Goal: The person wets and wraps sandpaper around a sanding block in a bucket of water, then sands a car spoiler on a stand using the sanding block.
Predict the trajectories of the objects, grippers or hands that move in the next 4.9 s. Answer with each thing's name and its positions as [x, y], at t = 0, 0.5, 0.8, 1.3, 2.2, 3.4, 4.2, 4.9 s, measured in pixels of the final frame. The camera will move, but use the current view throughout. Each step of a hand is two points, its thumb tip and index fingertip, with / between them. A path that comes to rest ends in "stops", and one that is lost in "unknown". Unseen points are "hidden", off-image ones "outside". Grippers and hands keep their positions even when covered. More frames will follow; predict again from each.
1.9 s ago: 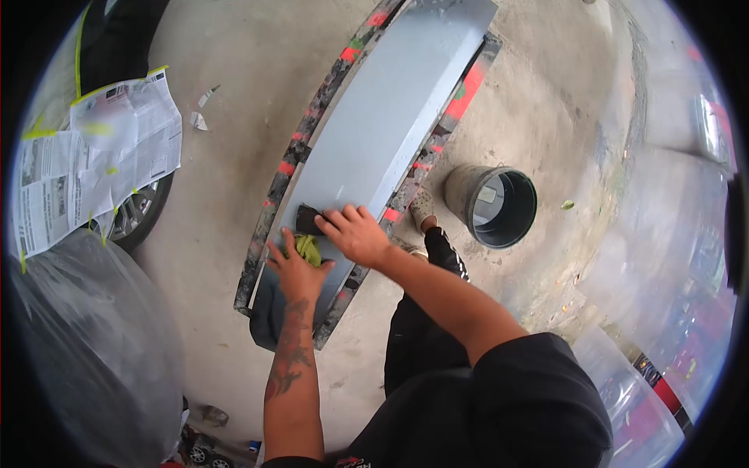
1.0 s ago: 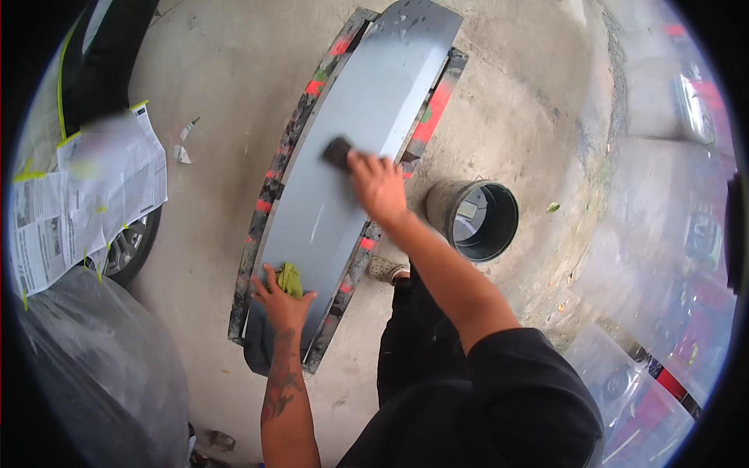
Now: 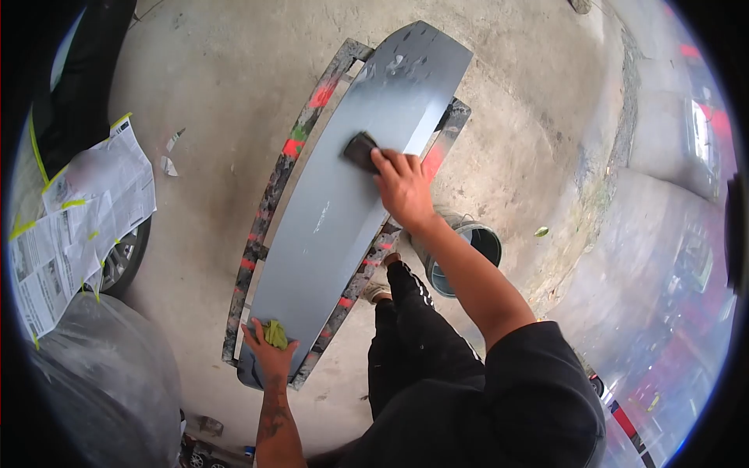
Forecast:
black sanding block wrapped in sandpaper: [364, 153] [338, 163] [346, 104] [317, 138] [359, 145] [411, 92] [399, 80] [298, 174]
right hand: [380, 180]/[374, 151] [365, 171]/[346, 153] [359, 127]/[350, 104] [337, 158]/[320, 137] [372, 169]/[362, 144] [416, 115]/[419, 92] [411, 103]/[405, 81] [319, 196]/[303, 174]

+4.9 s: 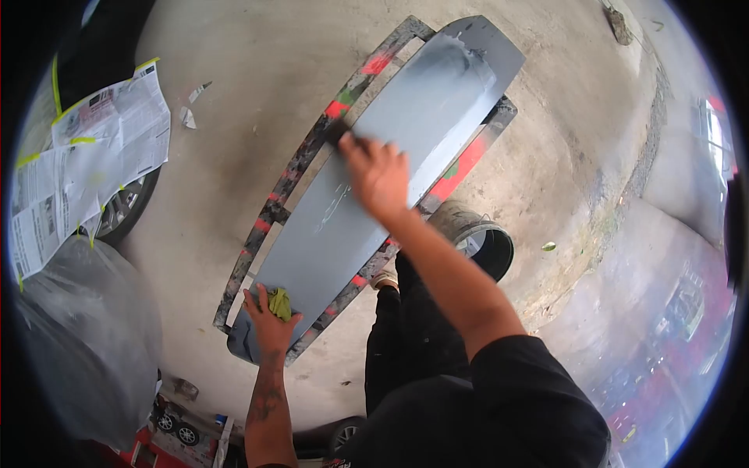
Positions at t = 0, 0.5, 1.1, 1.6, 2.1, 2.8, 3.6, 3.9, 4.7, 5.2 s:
black sanding block wrapped in sandpaper: [342, 136] [317, 178] [279, 254] [277, 238] [308, 201] [306, 268] [364, 196] [281, 295] [293, 206] [304, 198]
green cloth: [279, 304] [275, 304] [251, 310] [263, 319] stops
left hand: [299, 318]/[258, 283] [279, 312]/[263, 291] [257, 316]/[241, 307] [292, 338]/[243, 309] stops
right hand: [360, 163]/[348, 137] [333, 201]/[322, 180] [298, 267]/[286, 253] [297, 255]/[282, 238] [327, 223]/[312, 202] [325, 286]/[312, 272] [372, 216]/[371, 195] [304, 300]/[284, 291] [302, 228]/[298, 207] [320, 223]/[311, 198]

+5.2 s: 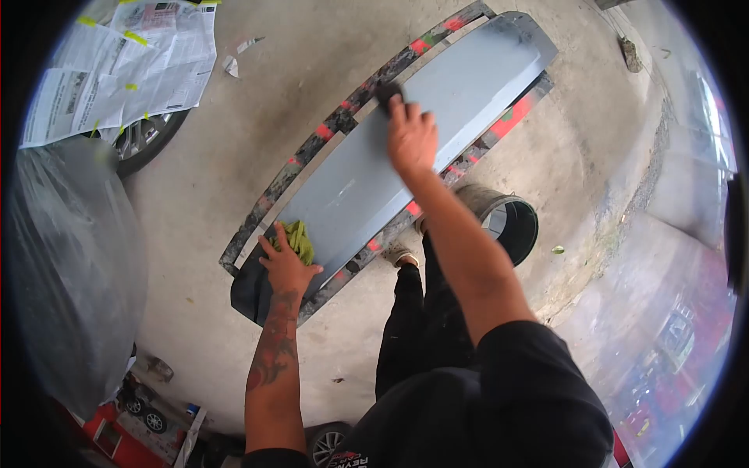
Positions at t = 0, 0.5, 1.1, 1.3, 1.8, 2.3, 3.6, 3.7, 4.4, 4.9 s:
black sanding block wrapped in sandpaper: [390, 97] [407, 93] [349, 145] [337, 180] [345, 209] [406, 145] [496, 63] [495, 61] [511, 33] [497, 39]
right hand: [399, 124]/[397, 99] [413, 120]/[412, 91] [368, 171]/[359, 145] [362, 197]/[343, 179] [371, 223]/[352, 204] [430, 168]/[412, 146] [502, 87]/[504, 62] [506, 84]/[504, 61] [511, 52]/[517, 36] [498, 61]/[503, 40]

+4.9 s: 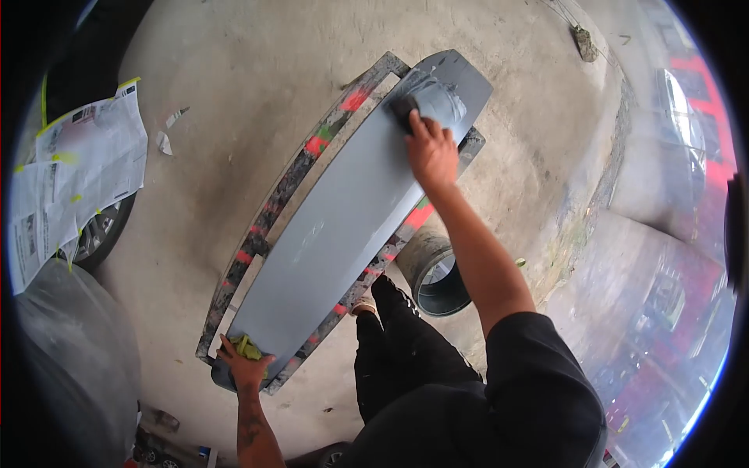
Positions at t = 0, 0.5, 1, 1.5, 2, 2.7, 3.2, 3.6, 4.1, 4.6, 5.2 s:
black sanding block wrapped in sandpaper: [406, 112] [369, 136] [346, 147] [322, 164] [283, 220] [240, 322] [257, 329] [286, 271] [300, 257] [321, 244] [317, 278]
right hand: [408, 141]/[414, 112] [381, 163]/[377, 136] [362, 174]/[356, 147] [340, 187]/[330, 163] [299, 238]/[289, 219] [261, 330]/[241, 321] [279, 336]/[257, 330] [301, 293]/[292, 274] [316, 282]/[308, 259] [328, 270]/[325, 250] [339, 294]/[326, 276]

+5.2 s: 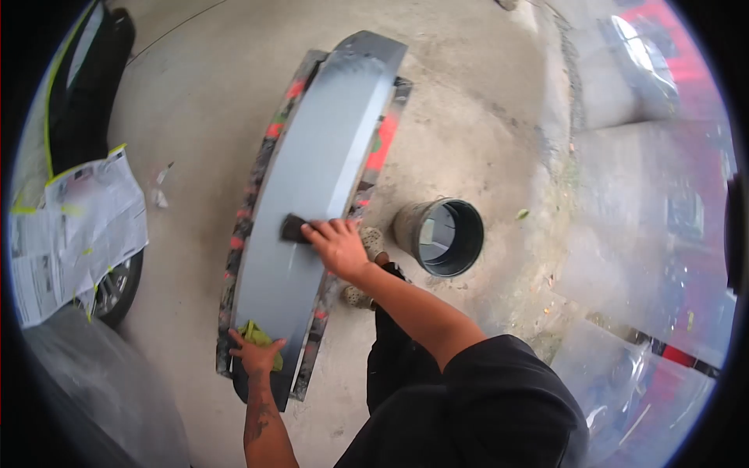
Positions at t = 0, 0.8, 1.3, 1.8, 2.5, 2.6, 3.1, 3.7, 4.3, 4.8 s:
black sanding block wrapped in sandpaper: [297, 230] [331, 126] [334, 110] [348, 104] [352, 57] [342, 68] [315, 84] [283, 136] [242, 270] [243, 302]
right hand: [323, 243]/[305, 226] [342, 147]/[338, 127] [347, 130]/[343, 109] [361, 122]/[354, 100] [359, 76]/[357, 61] [351, 85]/[350, 69] [331, 98]/[324, 82] [304, 141]/[289, 130] [266, 274]/[248, 263] [265, 306]/[247, 297]

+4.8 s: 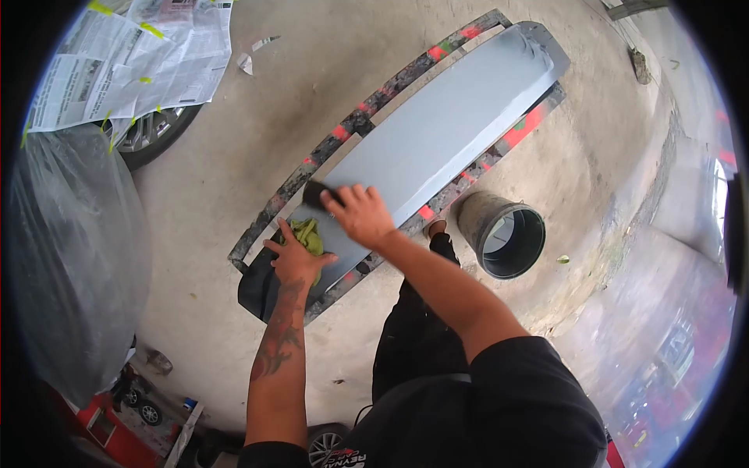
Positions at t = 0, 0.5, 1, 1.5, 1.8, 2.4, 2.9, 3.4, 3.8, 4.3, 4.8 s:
black sanding block wrapped in sandpaper: [320, 195] [335, 209] [344, 216] [346, 232] [398, 172] [390, 188] [445, 139] [507, 90] [517, 79] [495, 80] [460, 93]
right hand: [343, 212]/[327, 193] [364, 219]/[344, 201] [370, 233]/[349, 216] [372, 246]/[357, 227] [407, 200]/[407, 177] [411, 203]/[404, 181] [457, 163]/[460, 137] [508, 113]/[515, 91] [517, 101]/[524, 80] [505, 103]/[505, 78] [477, 113]/[471, 89]

